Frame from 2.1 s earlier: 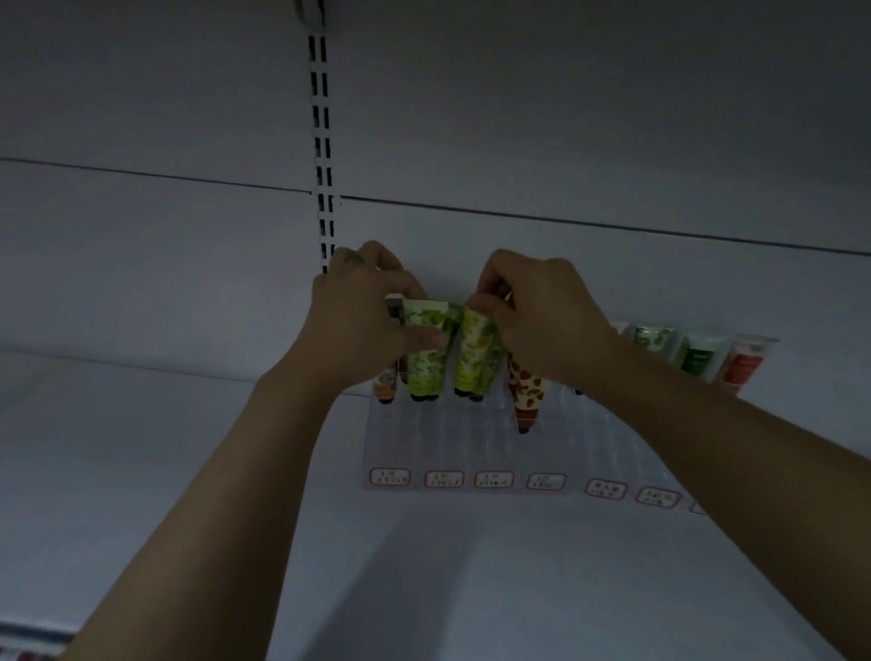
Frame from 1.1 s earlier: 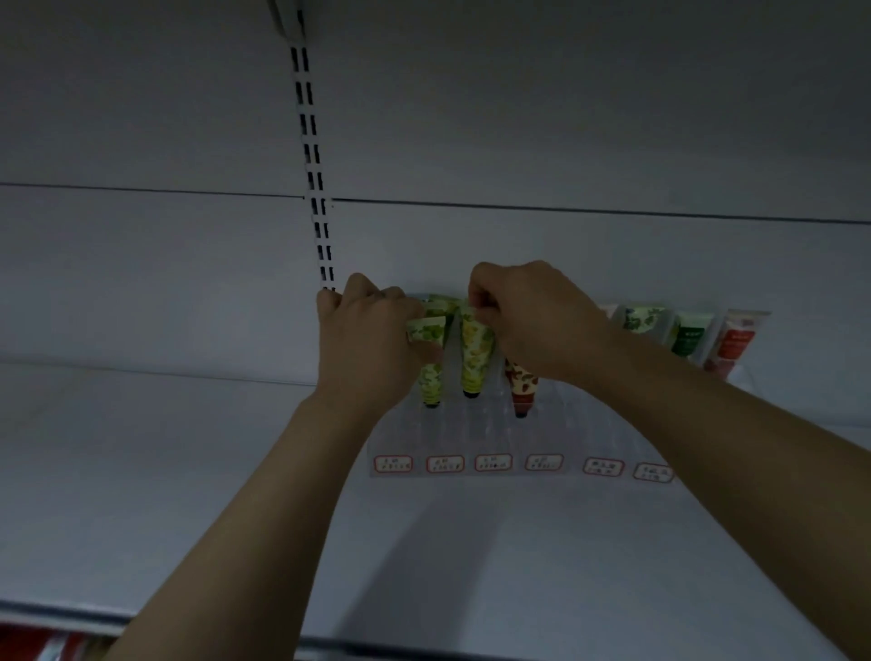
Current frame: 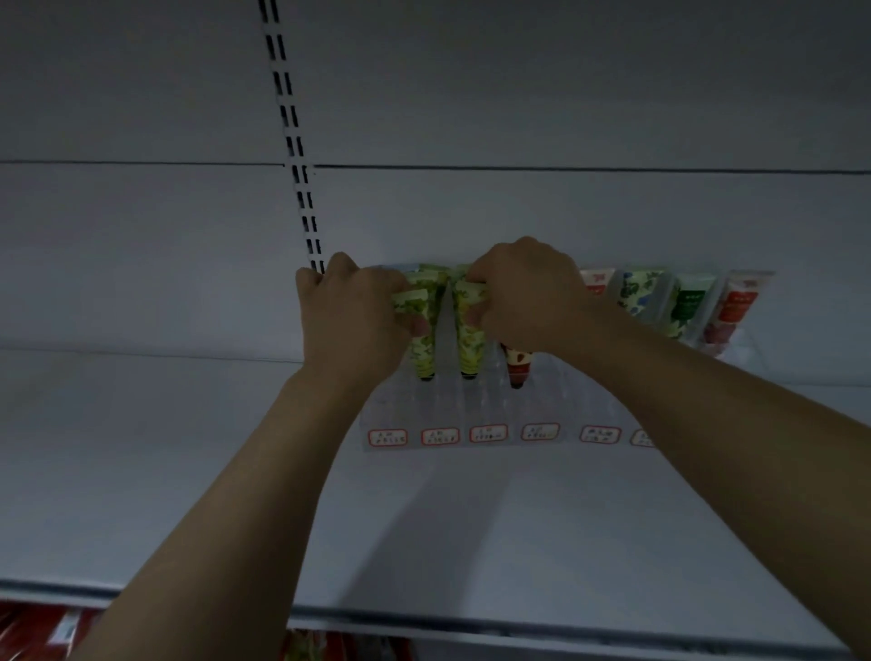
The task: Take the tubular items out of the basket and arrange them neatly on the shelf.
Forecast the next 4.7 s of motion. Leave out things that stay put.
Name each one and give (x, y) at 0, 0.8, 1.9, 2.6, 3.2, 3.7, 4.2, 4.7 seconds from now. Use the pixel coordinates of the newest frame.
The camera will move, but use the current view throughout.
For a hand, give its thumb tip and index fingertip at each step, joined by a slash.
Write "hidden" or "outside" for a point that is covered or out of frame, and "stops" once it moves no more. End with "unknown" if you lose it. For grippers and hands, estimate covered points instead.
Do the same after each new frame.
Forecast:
yellow-green hand cream tube: (470, 328) (453, 292) (464, 322) (461, 279) (455, 298) (443, 296) (443, 304) (442, 304)
left hand: (418, 315)/(399, 288) (418, 315)/(403, 314) (427, 378)/(409, 312) (439, 270)/(442, 254) (437, 267)/(431, 267) (431, 272)/(433, 265) (415, 264)/(424, 263) (410, 264)/(420, 259)
right hand: (466, 304)/(473, 289) (445, 266)/(439, 260) (444, 300)/(456, 293) (446, 252)/(475, 240) (446, 271)/(471, 265) (432, 273)/(447, 264) (443, 277)/(456, 264) (447, 270)/(463, 274)

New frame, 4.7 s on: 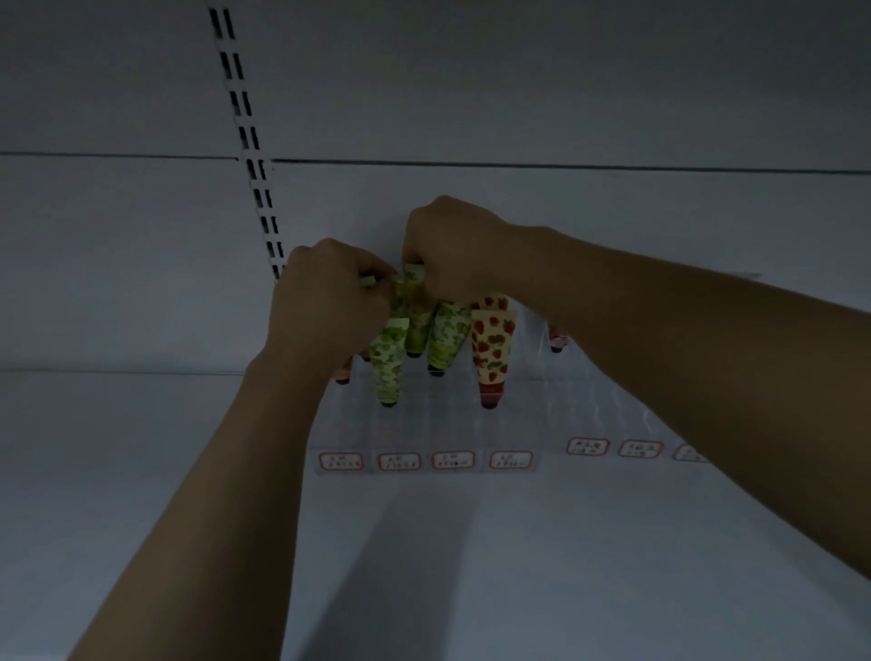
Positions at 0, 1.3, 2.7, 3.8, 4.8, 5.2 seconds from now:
yellow-green hand cream tube: hidden hidden hidden outside (383, 445) (328, 350)
green hand cream tube: hidden hidden hidden outside (525, 420) (438, 318)
left hand: (383, 270)/(394, 265) (415, 370)/(403, 291) outside outside (414, 408)/(394, 374) (356, 324)/(341, 258)
right hand: (423, 276)/(441, 280) (499, 380)/(496, 250) outside outside (479, 421)/(532, 392) (418, 292)/(433, 284)

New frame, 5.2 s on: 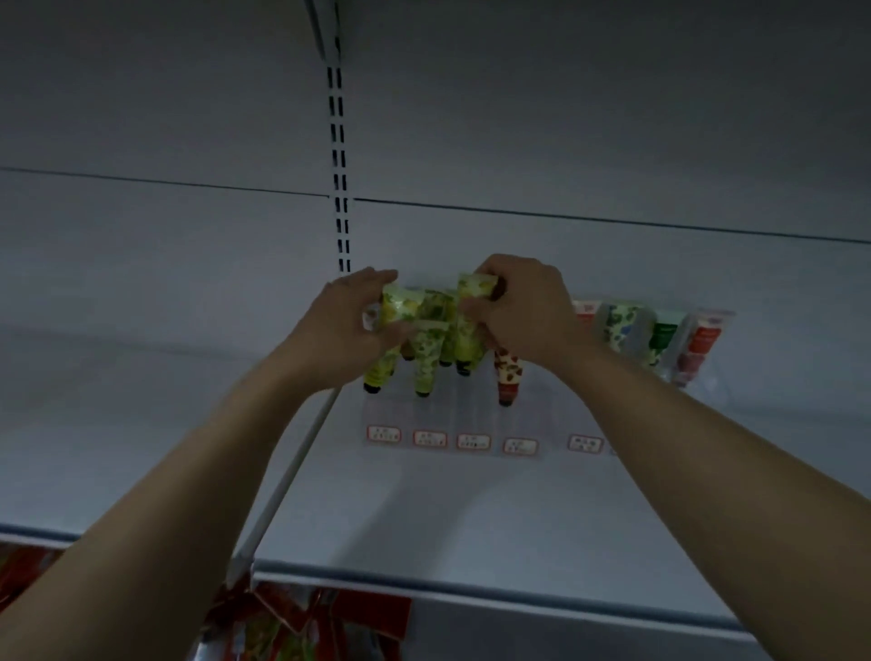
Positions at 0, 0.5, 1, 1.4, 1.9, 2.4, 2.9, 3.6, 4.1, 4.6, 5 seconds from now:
yellow-green hand cream tube: (389, 338) (403, 345) (400, 346) (406, 346) (410, 348) (404, 353) (408, 318) (452, 342) (450, 345) stops
green hand cream tube: (471, 323) (453, 330) (450, 329) (447, 337) (449, 336) (448, 335) (441, 333) hidden hidden hidden hidden
left hand: (413, 319)/(404, 272) (435, 341)/(442, 306) (433, 339)/(438, 312) (432, 341)/(439, 305) (432, 336)/(433, 305) (425, 339)/(429, 300) (428, 308)/(412, 301) (421, 330)/(418, 315) (413, 329)/(410, 318) stops
right hand: (459, 301)/(470, 296) (457, 306)/(455, 300) (442, 301)/(448, 281) (456, 306)/(450, 315) (457, 307)/(448, 310) (462, 315)/(464, 324) (414, 277)/(410, 254) (450, 299)/(457, 305) (449, 324)/(454, 318) (445, 311)/(461, 310) (441, 317)/(455, 316)

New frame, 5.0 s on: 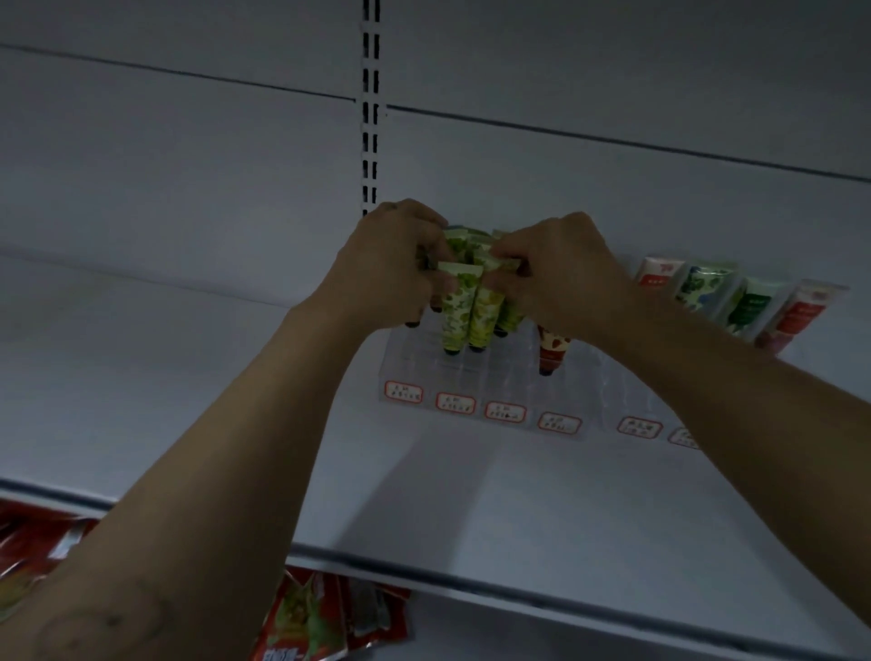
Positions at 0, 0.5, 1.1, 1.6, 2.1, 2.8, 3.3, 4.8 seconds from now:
left hand: (452, 287)/(450, 268) (448, 285)/(450, 268) (457, 283)/(451, 265) (447, 282)/(447, 271) (477, 336)/(478, 244) outside outside outside
right hand: (487, 265)/(502, 266) (489, 266)/(492, 276) (509, 281)/(514, 301) (495, 279)/(514, 283) (551, 354)/(568, 254) outside outside outside

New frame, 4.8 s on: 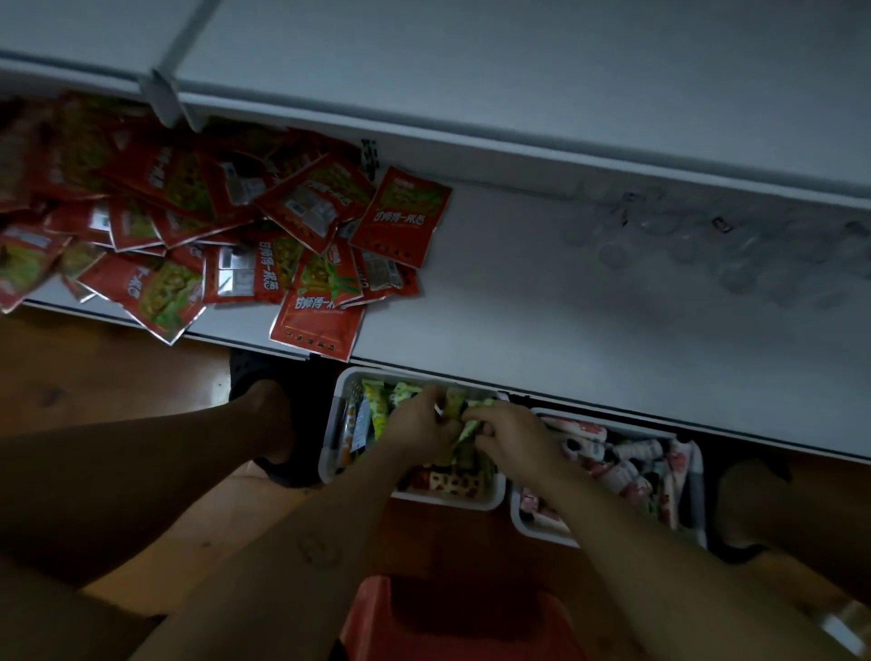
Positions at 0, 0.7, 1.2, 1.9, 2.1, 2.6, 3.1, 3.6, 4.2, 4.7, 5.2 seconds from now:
yellow-green hand cream tube: (450, 408) (402, 281) outside outside outside outside outside outside outside outside outside
green floral hand cream tube: (471, 427) (478, 321) outside outside outside outside outside outside outside outside outside
left hand: (459, 419)/(445, 410) (418, 254)/(412, 214) outside outside outside outside outside outside outside outside outside
right hand: (473, 436)/(456, 417) (454, 300)/(465, 296) outside outside outside outside outside outside outside outside outside

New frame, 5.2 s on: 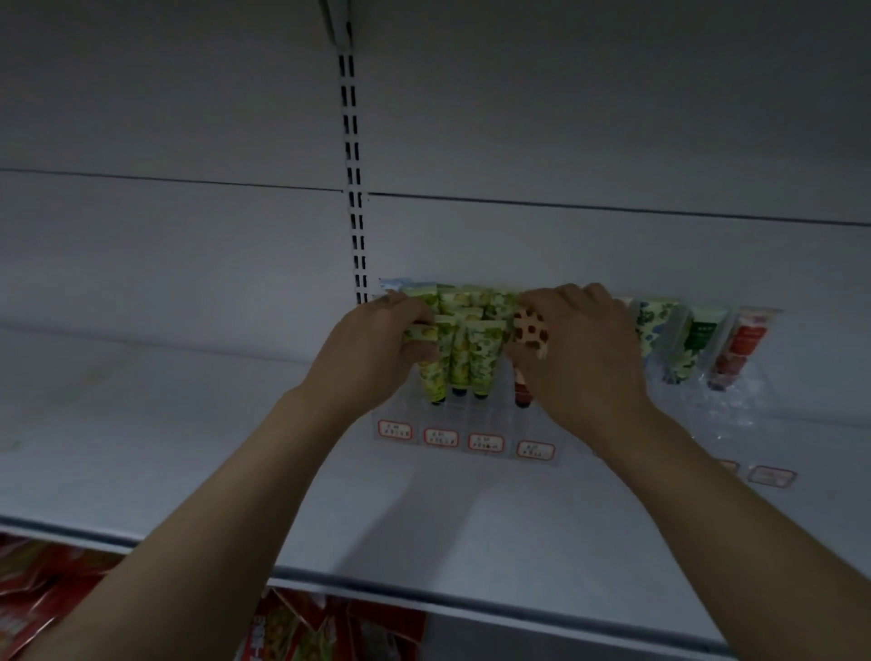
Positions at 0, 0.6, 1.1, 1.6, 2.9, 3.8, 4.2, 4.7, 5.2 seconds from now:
yellow-green hand cream tube: (434, 363) (437, 365) (439, 367) (419, 345) stops
left hand: (433, 349)/(424, 324) (450, 345)/(447, 322) (427, 346)/(429, 341) (492, 459)/(483, 413) outside outside outside outside outside
right hand: (513, 350)/(527, 313) (491, 375)/(489, 353) (477, 381)/(481, 353) (515, 506)/(516, 446) outside outside outside outside outside

